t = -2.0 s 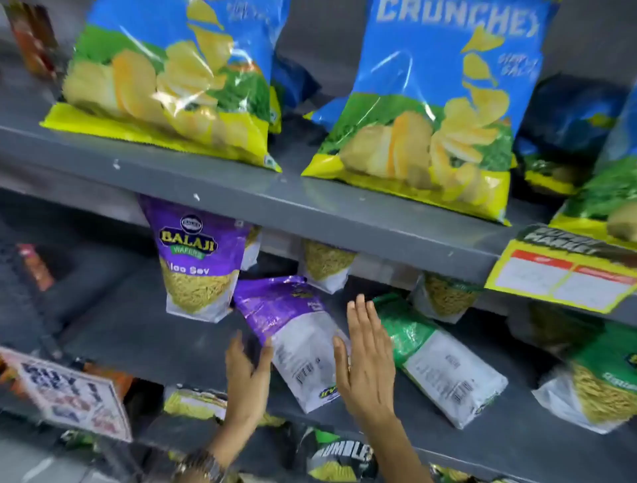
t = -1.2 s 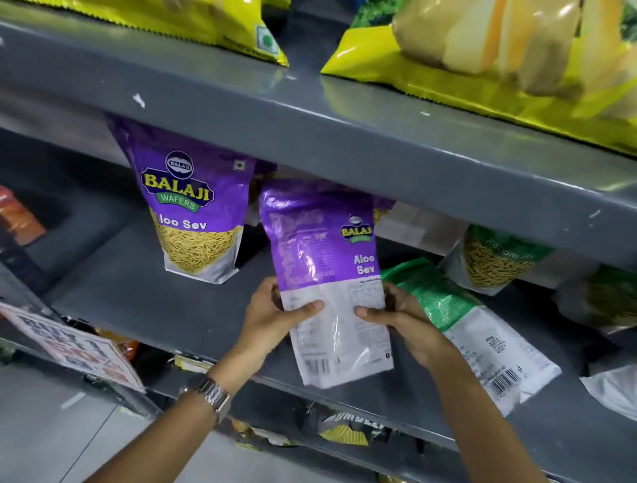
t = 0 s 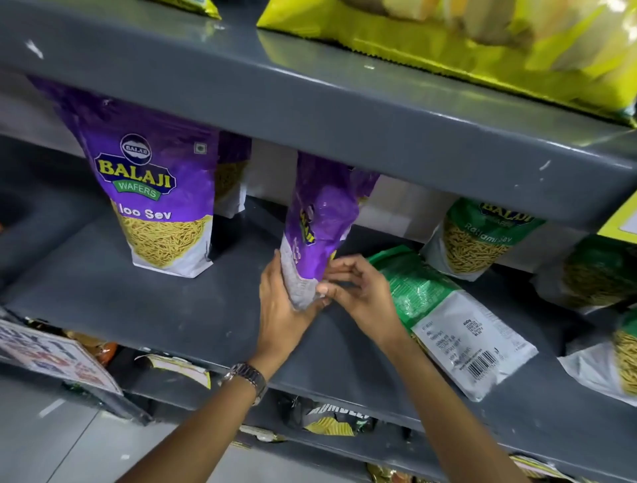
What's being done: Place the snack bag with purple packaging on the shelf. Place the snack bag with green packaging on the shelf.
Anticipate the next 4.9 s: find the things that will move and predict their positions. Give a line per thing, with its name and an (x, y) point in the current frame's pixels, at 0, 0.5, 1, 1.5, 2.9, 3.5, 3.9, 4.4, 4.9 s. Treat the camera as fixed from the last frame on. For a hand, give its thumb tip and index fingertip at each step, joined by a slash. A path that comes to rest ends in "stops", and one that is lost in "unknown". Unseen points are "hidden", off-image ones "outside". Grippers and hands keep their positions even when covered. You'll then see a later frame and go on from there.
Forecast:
purple Balaji Aloo Sev bag: (318, 229) (315, 231) (314, 228) (312, 233) (348, 254) stops
green Balaji Ratlami Sev bag: (450, 321) (450, 321) (450, 321) (450, 321) (525, 295) (531, 297) (558, 302) (522, 302) (528, 294)
left hand: (329, 301)/(281, 251) (299, 288)/(286, 251) (290, 288)/(277, 246) (290, 289)/(274, 245) (512, 314)/(482, 265) (525, 333)/(477, 287) (585, 365)/(501, 290) (531, 342)/(485, 285) (505, 324)/(481, 274)
right hand: (320, 290)/(331, 271) (323, 262)/(349, 219) (319, 283)/(339, 252) (320, 287)/(339, 260) (528, 328)/(534, 292) (587, 292)/(605, 278) (578, 320)/(601, 308) (555, 296)/(574, 269) (544, 302)/(563, 281)

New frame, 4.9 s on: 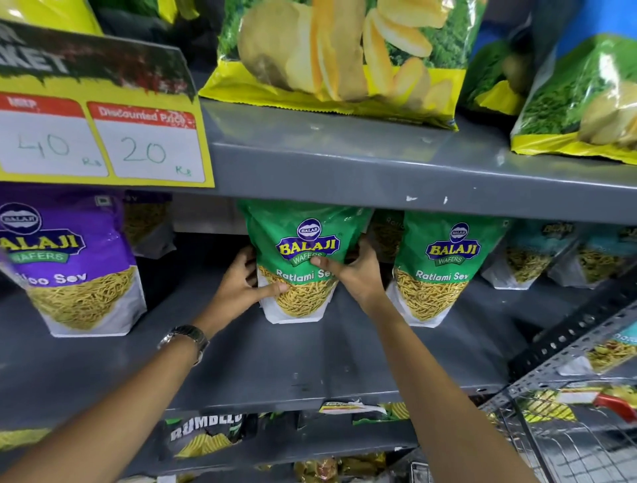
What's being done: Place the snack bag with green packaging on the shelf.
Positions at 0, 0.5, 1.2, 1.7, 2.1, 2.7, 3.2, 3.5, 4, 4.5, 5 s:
green Balaji Ratlami Sev bag: (302, 257) (303, 259) (300, 257) (300, 257) (300, 257) (300, 257) (303, 256) (308, 270) (321, 298) (320, 297) (340, 314)
green Balaji Ratlami Sev bag: (443, 264) (443, 264) (443, 264) (438, 274) (461, 294) (476, 299) stops
left hand: (287, 289)/(268, 250) (288, 281)/(277, 254) (411, 289)/(382, 271) (424, 284)/(417, 287) (437, 318)/(427, 323) (419, 322)/(397, 296) (280, 272)/(273, 264) (280, 294)/(274, 280) (288, 332)/(282, 320) (289, 336)/(281, 314) (222, 332)/(209, 309)
right hand: (311, 261)/(336, 239) (314, 266)/(330, 247) (483, 285)/(486, 288) (463, 294)/(461, 283) (484, 329)/(485, 313) (501, 349)/(518, 341) (333, 286)/(334, 270) (336, 302)/(336, 293) (348, 338)/(351, 334) (348, 338)/(346, 327) (333, 379)/(342, 370)

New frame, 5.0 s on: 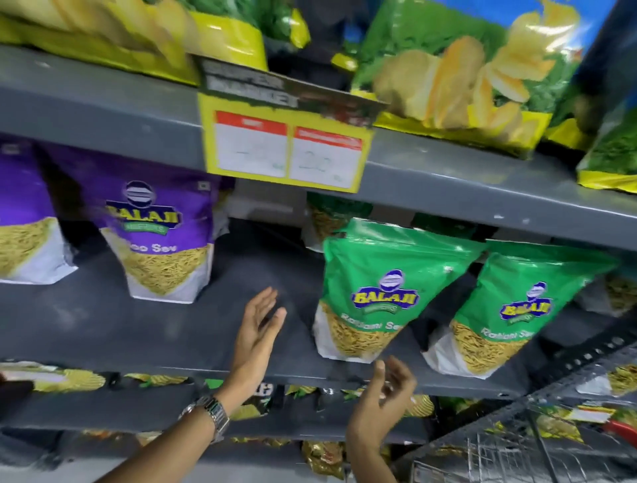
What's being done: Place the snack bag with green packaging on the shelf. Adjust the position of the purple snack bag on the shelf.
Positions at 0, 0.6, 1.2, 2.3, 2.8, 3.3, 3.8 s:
purple Balaji Aloo Sev bag: (154, 227) (169, 229) (141, 254) (110, 257) stops
purple Balaji Aloo Sev bag: (25, 214) (25, 214) (25, 214) (25, 214) (43, 196) (14, 224) outside
left hand: (288, 310)/(276, 289) (123, 229)/(132, 221) (78, 273)/(113, 266) outside outside outside outside
right hand: (381, 363)/(387, 357) (183, 270)/(198, 246) (161, 307)/(178, 289) outside/(19, 298) (11, 242)/(40, 219) outside/(6, 256) outside

